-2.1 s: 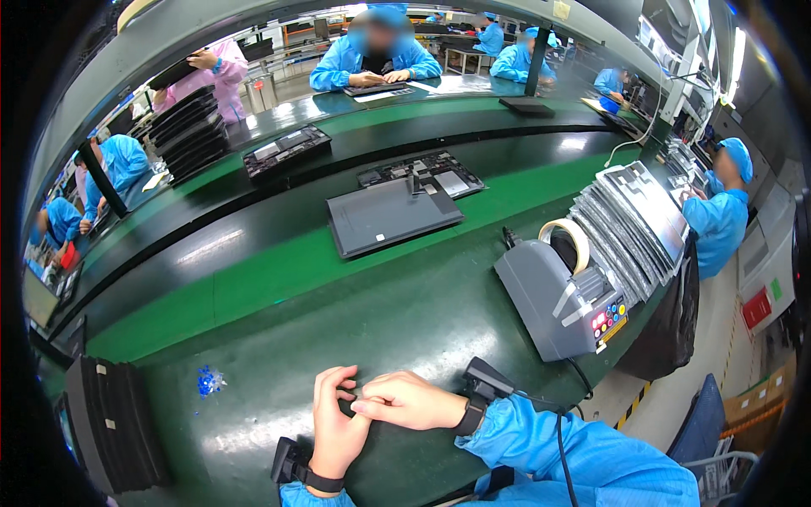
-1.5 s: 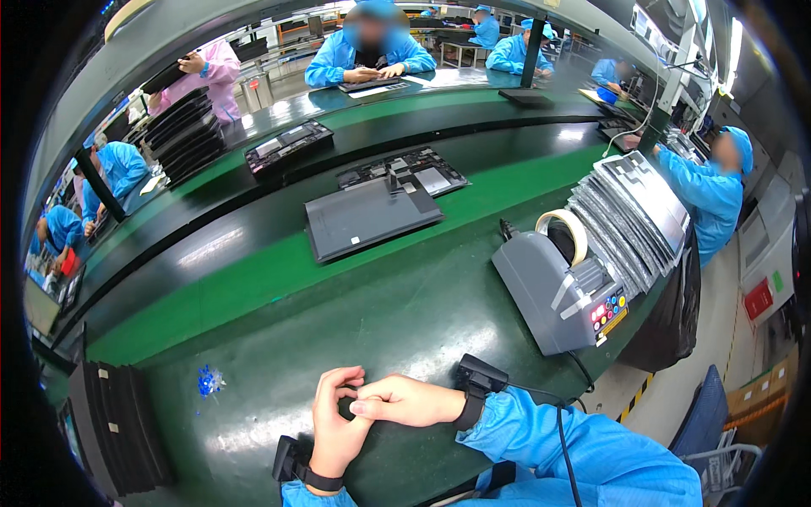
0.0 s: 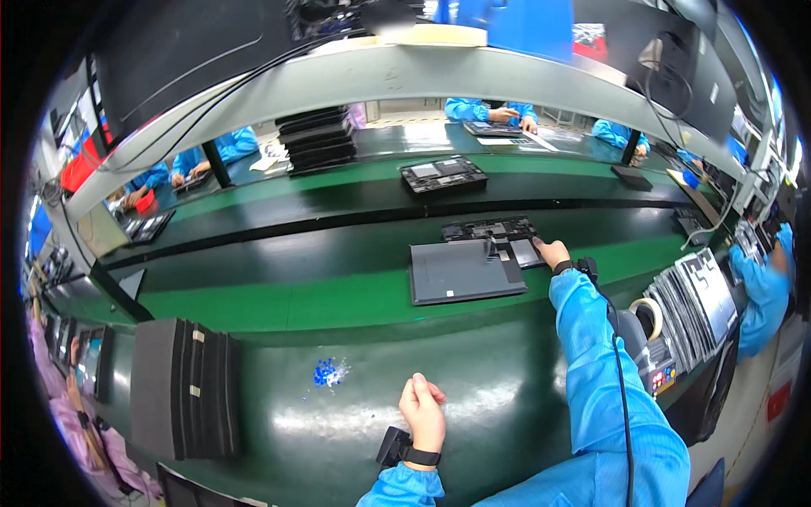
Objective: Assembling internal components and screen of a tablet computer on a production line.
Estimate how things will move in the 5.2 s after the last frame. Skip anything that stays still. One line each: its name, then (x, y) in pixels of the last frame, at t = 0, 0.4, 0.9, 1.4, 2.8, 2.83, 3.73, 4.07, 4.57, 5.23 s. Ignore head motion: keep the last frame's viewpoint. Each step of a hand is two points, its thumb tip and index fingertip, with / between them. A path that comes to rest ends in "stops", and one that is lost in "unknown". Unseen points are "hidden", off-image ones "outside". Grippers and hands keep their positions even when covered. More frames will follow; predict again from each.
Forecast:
tablet screen panel with silver back: (465, 271) (445, 274) (461, 431) (487, 450) (489, 448) (488, 448) (482, 448) (478, 446) (481, 449) (543, 360)
tablet chassis with exposed circuitry: (497, 236) (496, 241) (503, 351) (502, 373) stops
left hand: (417, 375)/(433, 393) (406, 371)/(421, 379) (407, 442)/(409, 430) (436, 491)/(448, 484) (433, 396)/(427, 394) (434, 396)/(428, 394) (433, 399)/(428, 401) (329, 367)/(319, 364) (328, 416)/(326, 402) (511, 331)/(497, 347)
right hand: (535, 238)/(547, 249) (533, 242)/(527, 253) (559, 360)/(548, 369) (524, 408)/(513, 407) (517, 412)/(509, 410) (518, 412)/(511, 410) (515, 413)/(507, 412) (515, 413)/(508, 409) (513, 412)/(500, 412) (607, 375)/(584, 374)

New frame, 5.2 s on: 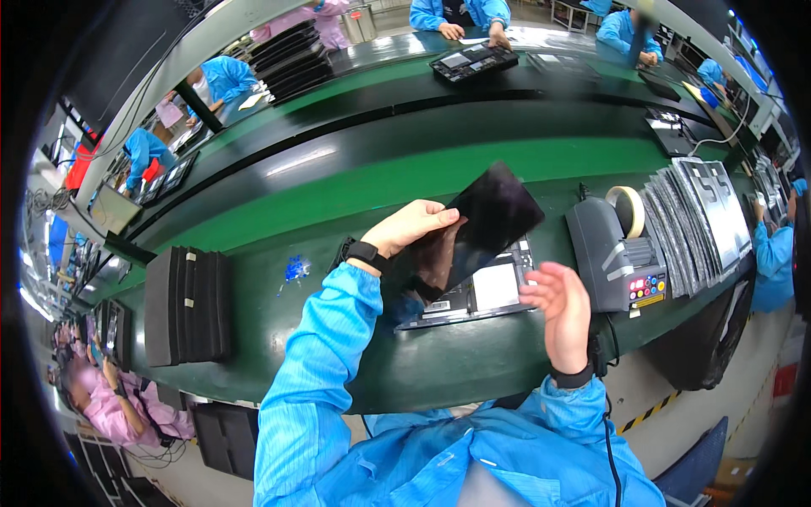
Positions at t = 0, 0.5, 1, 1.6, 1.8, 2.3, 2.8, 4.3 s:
tablet screen panel with silver back: (471, 237) (469, 269) (464, 272) (473, 283) (466, 293) (424, 297) (448, 307) (439, 358)
small piece of masking tape: hidden hidden hidden hidden hidden hidden (626, 311) (388, 308)
left hand: (458, 212)/(449, 231) (402, 198)/(398, 195) (403, 278)/(391, 285) (400, 292)/(387, 301) (396, 300)/(379, 286) (353, 300)/(327, 282) (367, 315)/(340, 294) (397, 320)/(379, 294)
right hand: (570, 270)/(546, 266) (536, 255)/(534, 255) (526, 256)/(539, 251) (544, 252)/(547, 256) (540, 260)/(543, 261) (597, 306)/(599, 305) (635, 312)/(621, 314) (408, 327)/(411, 306)

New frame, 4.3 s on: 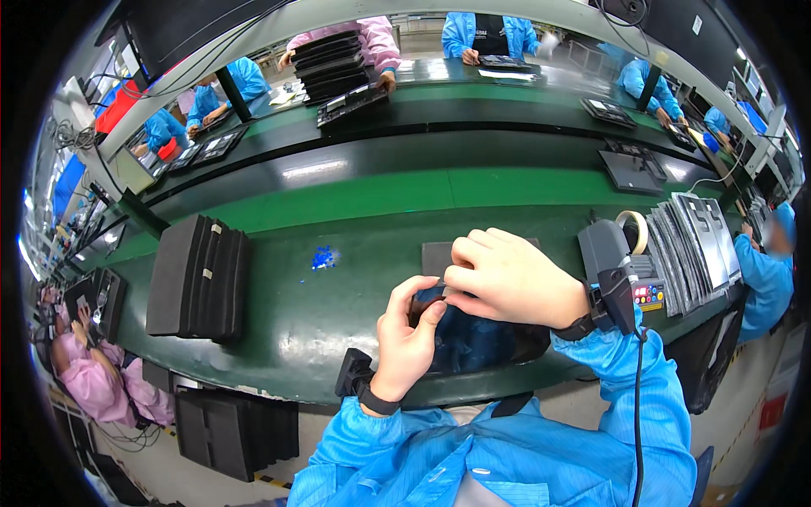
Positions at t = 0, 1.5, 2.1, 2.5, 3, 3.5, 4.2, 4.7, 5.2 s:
tablet screen panel with silver back: (479, 340) (467, 337) (469, 338) (466, 277) (482, 304) (477, 311) (464, 313) (457, 314) (447, 311)
small piece of masking tape: (442, 286) (427, 289) (432, 289) (380, 270) (430, 375) (432, 385) (429, 385) (422, 389) (421, 388)
left hand: (442, 303)/(429, 277) (426, 308)/(410, 283) (422, 306)/(406, 281) (383, 283)/(360, 264) (419, 296)/(420, 285) (413, 300)/(418, 308) (419, 311)/(426, 302) (411, 316)/(418, 312) (399, 308)/(410, 310)
right hand: (458, 306)/(465, 285) (444, 297)/(441, 283) (439, 297)/(433, 268) (479, 356)/(472, 335) (516, 303)/(506, 299) (514, 312)/(504, 305) (524, 266)/(529, 270) (512, 268)/(514, 282) (564, 306)/(556, 316)

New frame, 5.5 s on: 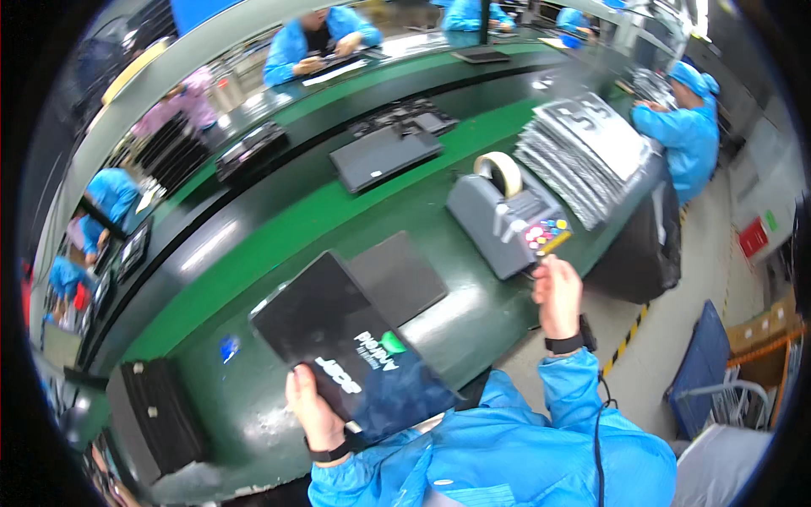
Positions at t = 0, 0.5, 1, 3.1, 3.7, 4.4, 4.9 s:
tablet screen panel with silver back: (351, 351) (327, 369) (320, 370) (204, 260) (143, 317) stops
tablet screen panel with silver back: (384, 156) (384, 156) (384, 156) (384, 156) (285, 177) (297, 156) (300, 185)
tablet chassis with exposed circuitry: (409, 120) (409, 120) (409, 120) (409, 120) (409, 120) (309, 136) (306, 180)
small piece of masking tape: (545, 260) (364, 296) (356, 290) (237, 268) (202, 268) stops
left hand: (298, 365)/(307, 360) (312, 368)/(319, 356) (312, 367)/(315, 354) (211, 282)/(216, 278) (268, 215)/(271, 235) (269, 206)/(273, 208) (270, 260)/(273, 259)
right hand: (555, 257)/(546, 266) (378, 293)/(395, 290) (378, 286)/(383, 278) (459, 244)/(450, 246) (417, 227)/(407, 230) (420, 233)/(411, 234) (421, 224)/(411, 226)

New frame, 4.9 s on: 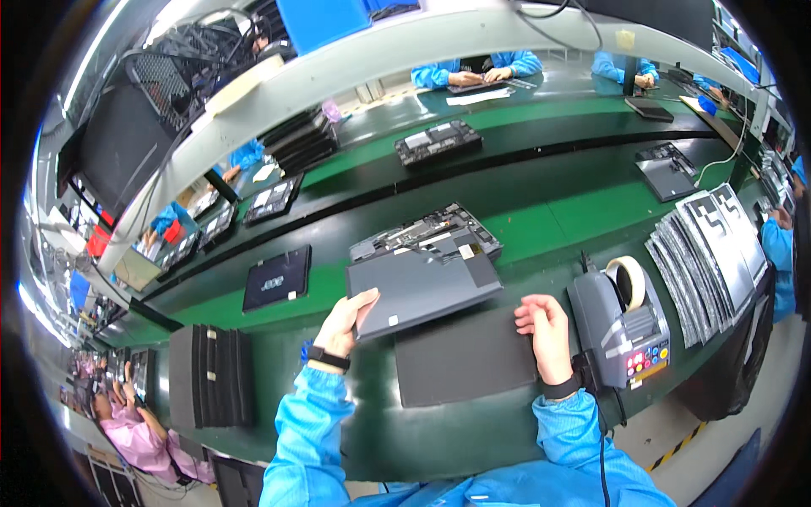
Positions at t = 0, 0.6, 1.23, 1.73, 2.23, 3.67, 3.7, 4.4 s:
tablet screen panel with silver back: (422, 285) (443, 408) (410, 422) (412, 421) (412, 419) (343, 390) (389, 379) (465, 350)
tablet chassis with exposed circuitry: (431, 236) (458, 337) (458, 337) (458, 337) (458, 337) (458, 337) (458, 337) hidden
left hand: (374, 290)/(377, 288) (361, 394)/(346, 376) (384, 378)/(376, 394) (383, 379)/(379, 395) (387, 377)/(378, 378) (331, 341)/(349, 324) (346, 325)/(370, 308) (354, 313)/(355, 315)
right hand: (534, 304)/(524, 302) (511, 380)/(507, 382) (490, 389)/(489, 387) (492, 386)/(491, 384) (492, 386)/(491, 384) (441, 395)/(423, 394) (430, 398)/(410, 397) (541, 319)/(540, 317)

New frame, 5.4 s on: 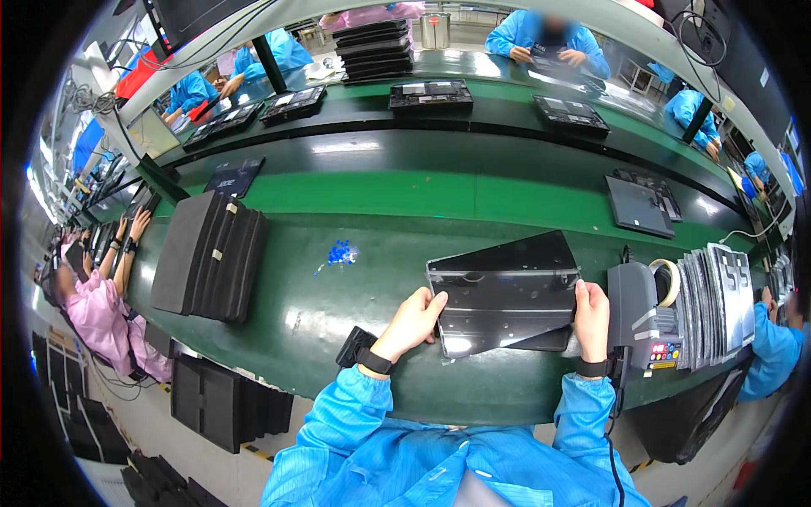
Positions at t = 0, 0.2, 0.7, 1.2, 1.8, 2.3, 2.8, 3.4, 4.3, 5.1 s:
tablet screen panel with silver back: (503, 294) (503, 292) (501, 292) (499, 292) (510, 296) (485, 317) (504, 338) (475, 371) (471, 349) (483, 285)
small piece of masking tape: hidden hidden hidden hidden hidden hidden (648, 368) (595, 353) (445, 302) (392, 287)
left hand: (446, 294)/(435, 311) (446, 294)/(436, 311) (445, 293)/(437, 310) (441, 291)/(435, 309) (442, 309)/(441, 307) (409, 290)/(396, 274) (425, 306)/(416, 295) (460, 343)/(448, 326) (424, 306)/(413, 293) (376, 294)/(379, 291)
right hand: (582, 282)/(577, 288) (581, 282)/(577, 287) (582, 282)/(576, 288) (573, 281)/(574, 287) (585, 271)/(584, 268) (575, 311)/(580, 298) (653, 376)/(645, 375) (489, 360)/(506, 353) (489, 318)/(502, 314) (525, 310)/(516, 299)

